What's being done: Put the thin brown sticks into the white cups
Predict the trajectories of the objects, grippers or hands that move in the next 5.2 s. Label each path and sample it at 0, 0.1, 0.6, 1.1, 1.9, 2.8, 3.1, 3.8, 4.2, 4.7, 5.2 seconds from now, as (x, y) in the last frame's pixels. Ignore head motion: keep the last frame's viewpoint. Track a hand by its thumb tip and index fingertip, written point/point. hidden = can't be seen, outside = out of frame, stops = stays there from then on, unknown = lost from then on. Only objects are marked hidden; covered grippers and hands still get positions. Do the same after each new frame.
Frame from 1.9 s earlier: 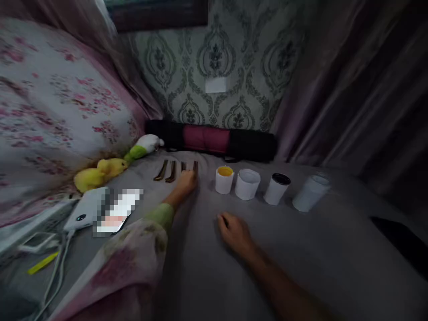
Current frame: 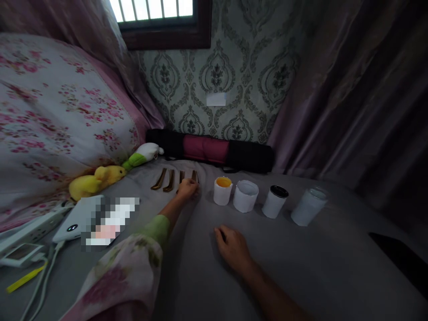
thin brown stick (paintbrush): hidden (198, 181) (199, 186) (199, 194) (205, 195) (227, 198) (230, 201) (232, 206) (234, 208) (235, 208) (236, 212)
left hand: (199, 183)/(199, 185) (199, 185)/(200, 186) (203, 196)/(203, 193) (204, 205)/(206, 202) (210, 218)/(213, 212) (214, 230)/(224, 226) (214, 232)/(224, 231) (215, 234)/(224, 230) (218, 237)/(223, 233) (220, 233)/(222, 229) (219, 236)/(222, 228)
right hand: (218, 230)/(219, 242) (217, 230)/(219, 242) (217, 230)/(218, 241) (216, 229)/(219, 241) (224, 220)/(220, 223) (227, 217)/(223, 214) (225, 218)/(225, 216) (222, 219)/(225, 219) (223, 218)/(225, 217) (224, 219)/(226, 217) (228, 218)/(229, 218)

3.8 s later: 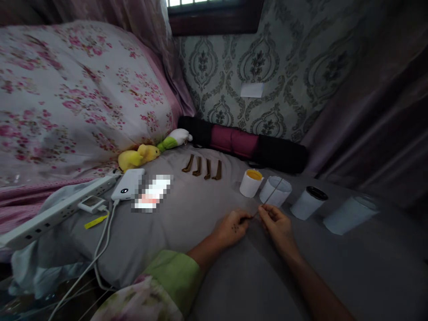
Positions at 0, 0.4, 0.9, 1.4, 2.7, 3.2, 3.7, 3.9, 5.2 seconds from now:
thin brown stick (paintbrush): (269, 198) (270, 201) (272, 201) (271, 205) (273, 211) (287, 215) (387, 218) (404, 211) (382, 202)
left hand: (248, 222)/(256, 220) (251, 224)/(256, 222) (254, 221)/(255, 218) (253, 223)/(255, 217) (254, 227)/(256, 221) (253, 224)/(257, 220) (244, 217)/(250, 213) stops
right hand: (261, 208)/(259, 209) (260, 208)/(259, 208) (261, 208)/(260, 208) (264, 209)/(263, 209) (308, 195)/(299, 198) (333, 201)/(323, 204) outside outside outside/(411, 188)

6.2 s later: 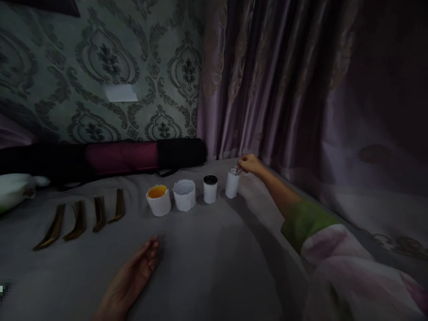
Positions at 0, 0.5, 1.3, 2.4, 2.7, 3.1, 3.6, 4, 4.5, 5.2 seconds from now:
left hand: (152, 249)/(156, 239) (152, 249)/(156, 239) (152, 248)/(155, 238) (150, 242)/(153, 238) (154, 238)/(156, 236) (149, 221)/(150, 222) (128, 212)/(130, 211) (121, 209)/(120, 210) (120, 211)/(120, 211) (117, 214)/(119, 211)
right hand: (238, 164)/(238, 166) (239, 164)/(238, 165) (245, 156)/(244, 160) (201, 210)/(203, 218) (187, 219)/(189, 229) (188, 222)/(189, 232) stops

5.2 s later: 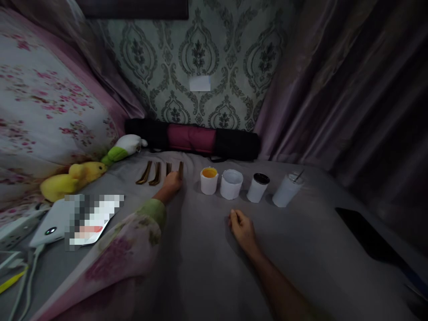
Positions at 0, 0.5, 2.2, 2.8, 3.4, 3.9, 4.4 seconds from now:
thin brown stick (paintbrush): hidden hidden hidden (185, 172) (188, 177) (189, 184) (190, 188)

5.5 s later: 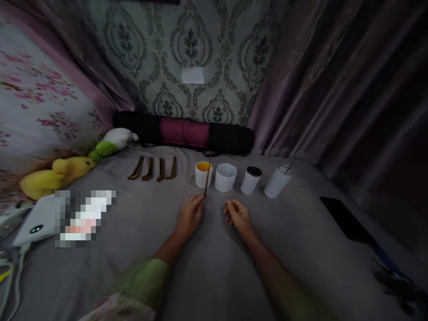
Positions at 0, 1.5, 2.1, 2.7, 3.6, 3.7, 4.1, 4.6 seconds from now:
thin brown stick (paintbrush): (208, 177) (234, 198) (233, 199) (234, 199) (234, 200) (234, 200) (234, 200) (231, 203)
left hand: (205, 203)/(210, 197) (210, 211)/(214, 203) (207, 207)/(212, 200) (211, 202)/(212, 201) (215, 204)/(217, 205) stops
right hand: (228, 201)/(225, 205) (231, 199)/(226, 198) (233, 198)/(228, 199) (236, 197)/(231, 198) (234, 198)/(229, 199) (234, 198)/(228, 199) (234, 198)/(229, 199) (241, 195)/(236, 197)

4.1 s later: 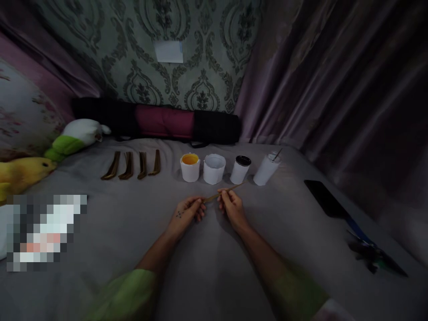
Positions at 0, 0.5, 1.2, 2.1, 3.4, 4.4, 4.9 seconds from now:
thin brown stick (paintbrush): (223, 193) (221, 196) (220, 195) (219, 193) (230, 191) (292, 163) (306, 148)
left hand: (203, 199)/(205, 200) (202, 199)/(204, 199) (200, 198)/(203, 199) (198, 198)/(200, 197) (194, 198)/(196, 195) (189, 198)/(192, 194) (189, 198)/(193, 194)
right hand: (224, 190)/(219, 191) (231, 187)/(226, 189) (243, 184)/(236, 185) (244, 184)/(238, 185) (259, 180)/(253, 182) (337, 151)/(329, 154) (356, 131)/(341, 136)

